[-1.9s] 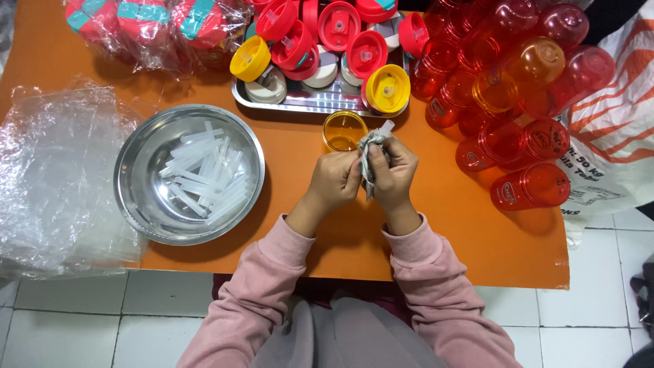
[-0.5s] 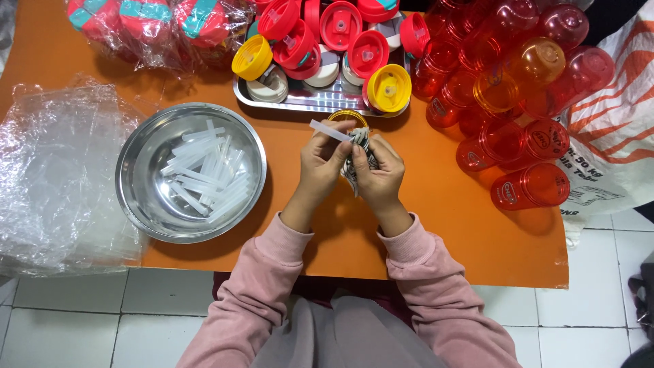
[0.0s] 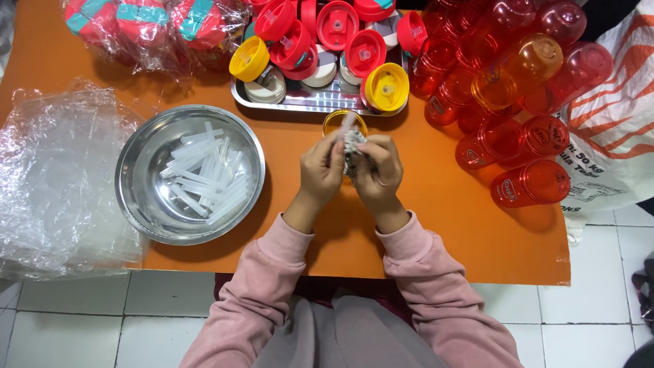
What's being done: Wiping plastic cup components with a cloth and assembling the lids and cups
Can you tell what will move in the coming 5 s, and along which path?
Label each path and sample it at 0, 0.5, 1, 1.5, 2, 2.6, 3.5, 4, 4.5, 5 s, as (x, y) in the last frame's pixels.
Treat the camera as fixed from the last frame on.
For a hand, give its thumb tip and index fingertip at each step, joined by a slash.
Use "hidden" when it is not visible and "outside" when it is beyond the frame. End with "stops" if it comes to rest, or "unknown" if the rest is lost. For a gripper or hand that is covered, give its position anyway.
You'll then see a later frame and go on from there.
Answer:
black-and-white striped cloth: (353, 150) (359, 137) (364, 134) (365, 164) (366, 155) (353, 174) (386, 147) (361, 162) (368, 158) (353, 168)
translucent plastic straw: (344, 131) (347, 146) (351, 149) (358, 154) (359, 147) (371, 146) (359, 136) (373, 142) (356, 150) (370, 137)
left hand: (343, 146)/(346, 131) (348, 153)/(354, 150) (346, 153)/(353, 150) (348, 161)/(357, 165) (327, 145)/(338, 152) (334, 152)/(340, 167) (328, 148)/(336, 156) (340, 156)/(346, 170) (344, 153)/(346, 149) (343, 153)/(341, 151)
right hand: (356, 152)/(359, 146) (359, 143)/(355, 134) (365, 137)/(362, 126) (363, 150)/(361, 142) (374, 141)/(371, 130) (339, 159)/(343, 150) (398, 126)/(391, 138) (357, 140)/(360, 138) (370, 135)/(367, 139) (343, 147)/(350, 144)

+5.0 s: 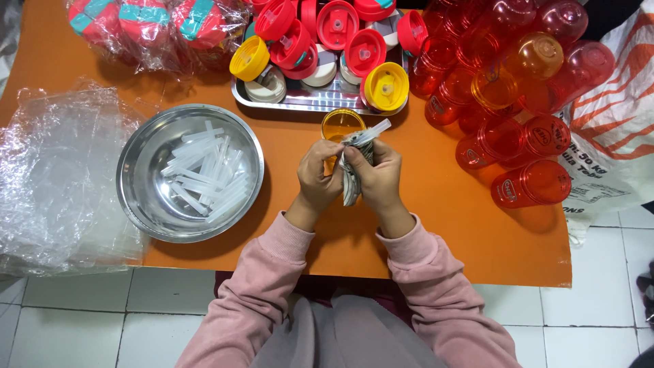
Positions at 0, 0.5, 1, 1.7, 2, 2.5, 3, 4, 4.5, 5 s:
black-and-white striped cloth: (354, 167) (392, 149) (386, 177) (371, 174) (368, 174) (372, 177) (410, 120) (420, 125) (371, 169) (369, 166)
translucent plastic straw: (367, 135) (369, 150) (371, 177) (347, 172) stops
yellow lid with purple flap: (386, 87) (386, 87) (386, 87) (386, 87) (386, 87) (386, 87) (386, 87) (413, 86) (353, 118) (321, 119)
amber transparent cup: (342, 136) (342, 136) (344, 137) (336, 144) (336, 144) (338, 150) (332, 154) stops
left hand: (343, 152)/(342, 149) (372, 163)/(364, 156) (372, 150)/(363, 138) (343, 156)/(331, 102) (342, 157)/(333, 103) (354, 162)/(340, 111) (401, 160)/(414, 142) (430, 134)/(405, 99) (352, 153)/(324, 89) (281, 135)/(298, 88)
right hand: (343, 146)/(351, 143) (392, 126)/(391, 127) (363, 157)/(370, 162) (355, 155)/(359, 149) (350, 153)/(361, 144) (358, 153)/(358, 146) (395, 116)/(400, 121) (416, 119)/(416, 112) (355, 157)/(360, 144) (366, 146)/(370, 151)

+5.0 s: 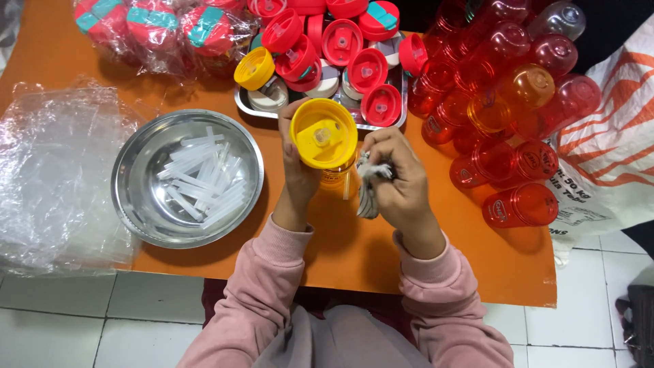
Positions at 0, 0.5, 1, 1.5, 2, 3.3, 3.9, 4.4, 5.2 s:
black-and-white striped cloth: (369, 182) (389, 175) (384, 170) (353, 177) (331, 162) (341, 182) (334, 188) (331, 180) (340, 180)
yellow lid with purple flap: (324, 134) (333, 141) (339, 147) (338, 150) (320, 149) (332, 153) (326, 159) (322, 147) (328, 147)
left hand: (284, 147)/(302, 102) (302, 151)/(326, 105) (307, 152)/(336, 111) (309, 163)/(329, 120) (289, 163)/(306, 118) (291, 162)/(325, 122) (288, 176)/(326, 129) (278, 130)/(325, 111) (285, 137)/(321, 114)
right hand: (367, 163)/(371, 168) (377, 175)/(384, 175) (382, 158)/(371, 147) (354, 172)/(343, 171) (341, 163)/(336, 170) (344, 179)/(336, 180) (334, 186)/(324, 193) (332, 192)/(328, 179) (344, 180)/(330, 178)

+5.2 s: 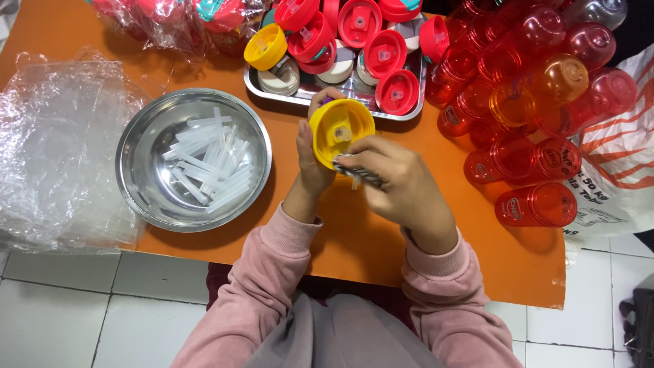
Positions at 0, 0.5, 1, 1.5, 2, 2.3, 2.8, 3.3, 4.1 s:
black-and-white striped cloth: (355, 171) (360, 162) (358, 152) (367, 154) (372, 153) (379, 152) (386, 140) (407, 145) (357, 163)
yellow lid with purple flap: (341, 134) (345, 130) (335, 123) (351, 133) (355, 121) (348, 125) (363, 144) (352, 137) (349, 137)
left hand: (298, 122)/(336, 99) (291, 97)/(364, 103) (297, 122)/(324, 85) (321, 117)/(356, 97) (327, 127)/(374, 127) (333, 131)/(362, 105) (339, 128)/(376, 112) (307, 127)/(368, 124) (309, 118)/(355, 116)
right hand: (359, 171)/(344, 168) (362, 164)/(348, 152) (371, 147)/(349, 148) (383, 153)/(366, 159) (367, 154)/(358, 142) (387, 149)/(364, 146) (403, 139)/(379, 147) (399, 139)/(390, 125) (374, 159)/(353, 164)

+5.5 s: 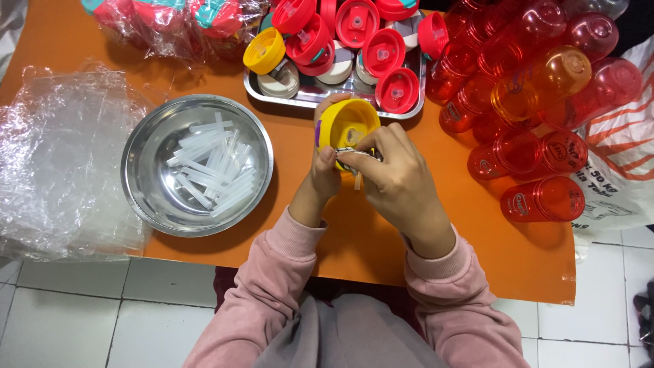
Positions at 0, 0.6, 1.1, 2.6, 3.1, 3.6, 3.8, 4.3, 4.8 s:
black-and-white striped cloth: (357, 156) (363, 160) (380, 151) (409, 134) (379, 140) (388, 133) (362, 152) stops
yellow lid with purple flap: (347, 133) (347, 132) (347, 123) (368, 127) (351, 133) (359, 138) stops
left hand: (323, 150)/(340, 95) (314, 145)/(338, 94) (319, 148)/(327, 90) (381, 170)/(347, 78) (374, 169)/(347, 85) (378, 173)/(366, 90) (372, 174)/(359, 89) (362, 177)/(356, 88) (378, 177)/(362, 104)
right hand: (364, 152)/(343, 159) (358, 159)/(343, 143) (372, 152)/(368, 137) (393, 129)/(403, 105) (382, 146)/(362, 156) (396, 133)/(376, 144) (377, 160)/(349, 178) (381, 159)/(356, 179) (374, 161)/(354, 177)

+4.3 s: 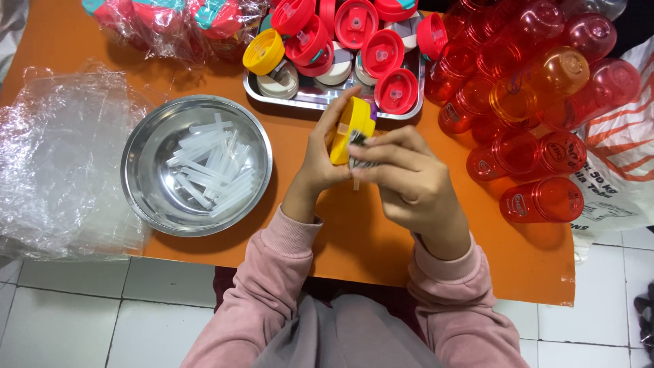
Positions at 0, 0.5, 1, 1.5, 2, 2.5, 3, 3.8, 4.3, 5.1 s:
black-and-white striped cloth: (359, 150) (357, 152) (361, 140) (400, 140) (364, 140) (348, 143) (354, 131) (383, 140) (351, 147) (348, 143)
yellow lid with purple flap: (352, 131) (353, 135) (352, 142) (355, 139) (345, 128) (352, 136) (356, 144) (338, 141) (311, 120) (313, 110)
left hand: (358, 176)/(352, 87) (374, 176)/(358, 103) (362, 172)/(370, 108) (355, 184)/(364, 99) (375, 161)/(329, 76) (373, 167)/(358, 101) (368, 176)/(365, 94) (330, 162)/(353, 111) (288, 122)/(325, 84) (276, 116)/(325, 84)
right hand: (376, 158)/(351, 177) (369, 159)/(349, 176) (385, 157)/(355, 159) (378, 139)/(375, 123) (362, 154)/(351, 148) (353, 156)/(340, 160) (367, 150)/(349, 154) (368, 138)/(360, 134) (342, 144)/(329, 139) (349, 138)/(334, 121)

